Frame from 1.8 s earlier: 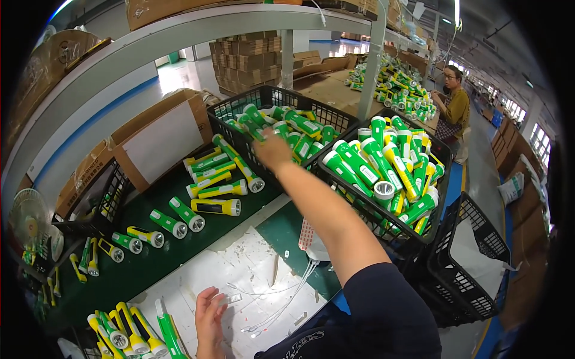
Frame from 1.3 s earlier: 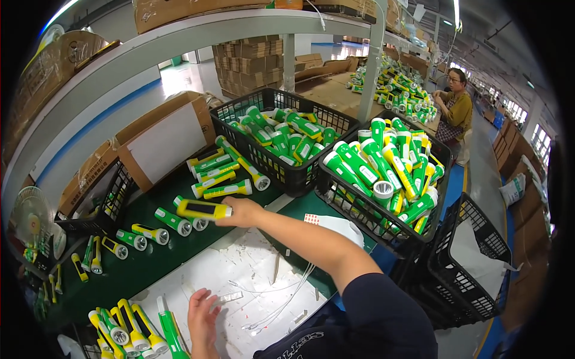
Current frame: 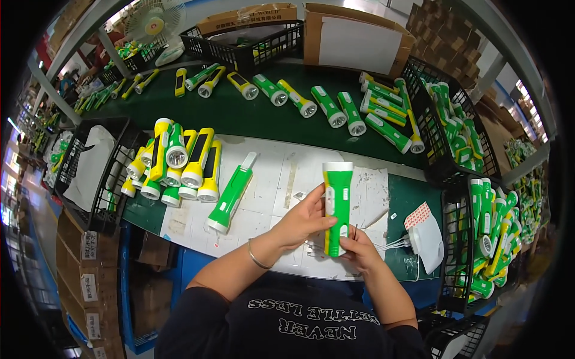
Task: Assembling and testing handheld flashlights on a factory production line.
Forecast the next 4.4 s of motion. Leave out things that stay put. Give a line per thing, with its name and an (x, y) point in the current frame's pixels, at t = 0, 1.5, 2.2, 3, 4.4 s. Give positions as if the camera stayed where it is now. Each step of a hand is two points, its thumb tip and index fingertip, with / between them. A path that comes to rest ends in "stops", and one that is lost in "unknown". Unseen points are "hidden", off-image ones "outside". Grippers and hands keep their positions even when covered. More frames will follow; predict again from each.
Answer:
green and yellow flashlight: (338, 208) (315, 211) (280, 203) (289, 211) (298, 215)
white charging cable: hidden hidden (346, 206) (346, 218) (350, 236)
left hand: (335, 223)/(334, 185) (335, 226)/(326, 183) (291, 209)/(291, 187) (291, 204)/(298, 190) (319, 240)/(301, 191)
right hand: (337, 239)/(329, 229) (339, 190)/(341, 197) (338, 204)/(339, 198) (335, 221)/(342, 213) (325, 237)/(319, 235)

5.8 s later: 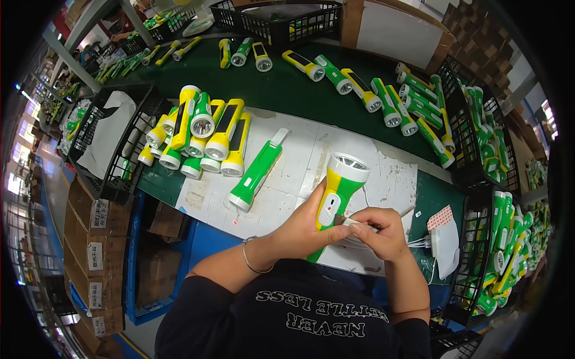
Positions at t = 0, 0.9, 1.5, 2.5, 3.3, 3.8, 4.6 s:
green and yellow flashlight: (333, 205) (334, 197) (342, 205) (337, 194) (349, 203) (340, 209) (353, 190)
white charging cable: (377, 230) (371, 211) (377, 221) (378, 223) hidden hidden (383, 229)
left hand: (349, 235)/(333, 173) (340, 220)/(324, 167) (347, 180)/(357, 191) (331, 169)/(347, 174) (352, 218)/(348, 191) (316, 225)/(323, 203) (347, 212)/(345, 181)
right hand: (352, 229)/(347, 227) (374, 189)/(374, 190) (377, 222)/(377, 222) (341, 258)/(349, 257) (369, 208)/(376, 182) (367, 232)/(371, 189) (368, 205)/(368, 206)

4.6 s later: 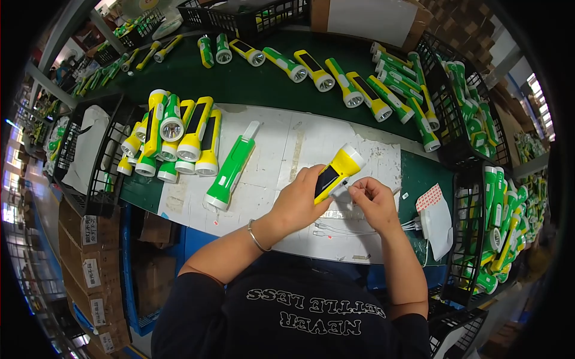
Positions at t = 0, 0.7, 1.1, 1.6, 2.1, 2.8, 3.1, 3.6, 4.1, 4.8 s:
green and yellow flashlight: (332, 178) (340, 181) (415, 121) (482, 124) stops
green and yellow flashlight: (422, 124) (422, 124) (422, 124) (422, 124) (377, 171) (316, 179) (325, 190) (329, 186) (320, 183) (321, 187)
white charging cable: (368, 215) (362, 214) (362, 214) (362, 214) (362, 214) (359, 205) (358, 201) (350, 196) (376, 222) (377, 222)
left hand: (329, 201)/(323, 169) (318, 208)/(326, 175) (294, 182)/(293, 146) (306, 195)/(308, 167) (361, 207)/(360, 161) (318, 155)/(326, 166) (330, 167)/(339, 178) (337, 165)/(338, 168) (319, 160)/(331, 163) (279, 198)/(288, 177)
right hand: (349, 192)/(350, 193) (371, 184)/(373, 162) (440, 147)/(449, 141) (426, 126)/(440, 117) (402, 164)/(406, 158) (364, 179)/(366, 177) (361, 202)/(359, 203) (339, 212)/(343, 209) (319, 205)/(334, 207) (361, 209)/(365, 169)

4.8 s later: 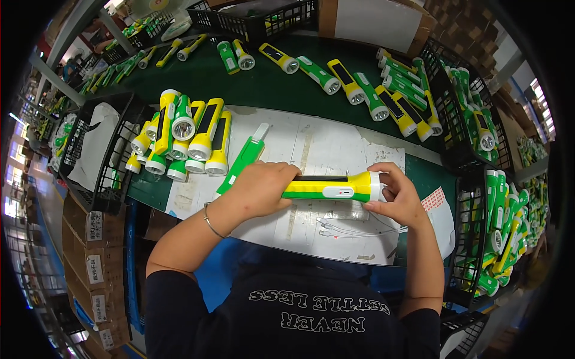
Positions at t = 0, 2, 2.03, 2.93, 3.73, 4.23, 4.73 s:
green and yellow flashlight: (328, 188) (349, 213) (349, 214) (333, 224) (335, 233) (338, 220) (344, 189)
left hand: (287, 198)/(297, 178) (342, 237)/(343, 209) (342, 239)/(342, 210) (340, 242)/(346, 221) (344, 246)/(352, 245) (351, 236)/(349, 229) (342, 180)/(345, 180)
right hand: (366, 209)/(371, 171) (373, 182)/(371, 187) (373, 184)/(371, 189) (360, 187)/(360, 192) (364, 196)/(358, 193) (366, 178)/(364, 188) (363, 202)/(361, 208)

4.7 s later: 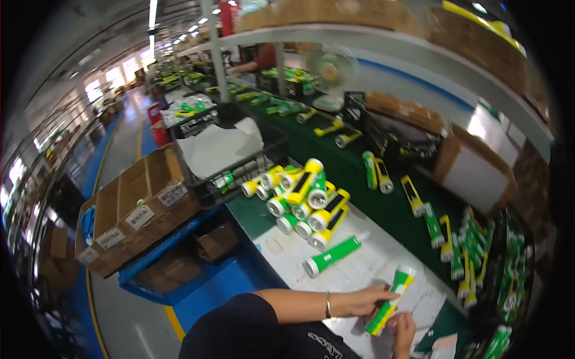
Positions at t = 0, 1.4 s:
green and yellow flashlight: (390, 302) (510, 269)
left hand: (396, 293)/(396, 295) (377, 289)/(381, 286)
right hand: (399, 316)/(394, 320) (496, 282)/(507, 289)

